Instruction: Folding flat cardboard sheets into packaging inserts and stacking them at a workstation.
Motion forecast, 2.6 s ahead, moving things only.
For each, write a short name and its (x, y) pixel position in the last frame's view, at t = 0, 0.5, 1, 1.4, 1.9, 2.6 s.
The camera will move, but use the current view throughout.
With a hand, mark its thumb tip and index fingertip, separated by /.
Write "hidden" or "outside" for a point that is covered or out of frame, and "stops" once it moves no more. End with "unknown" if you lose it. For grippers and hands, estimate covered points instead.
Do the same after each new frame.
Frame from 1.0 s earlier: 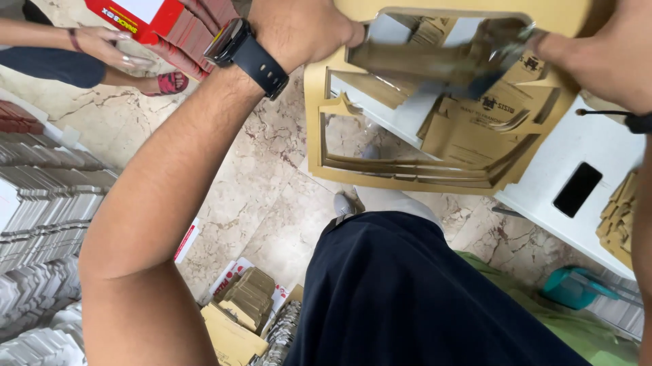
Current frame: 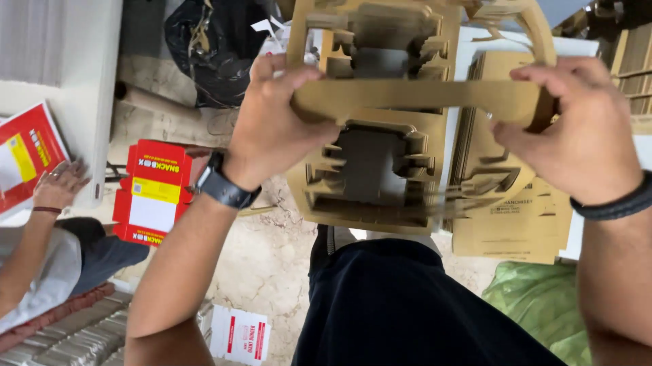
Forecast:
bunch of brown die-cut cardboard frames: (420, 96) (415, 74) (381, 124) (380, 118) (376, 115) (381, 118)
left hand: (330, 130)/(324, 80) (319, 98)/(321, 51) (338, 133)/(334, 106) (341, 130)/(336, 88) (307, 150)/(303, 155) (333, 129)/(333, 107)
right hand: (497, 127)/(518, 74) (493, 113)/(523, 58) (416, 140)/(427, 111) (417, 138)/(433, 111) stops

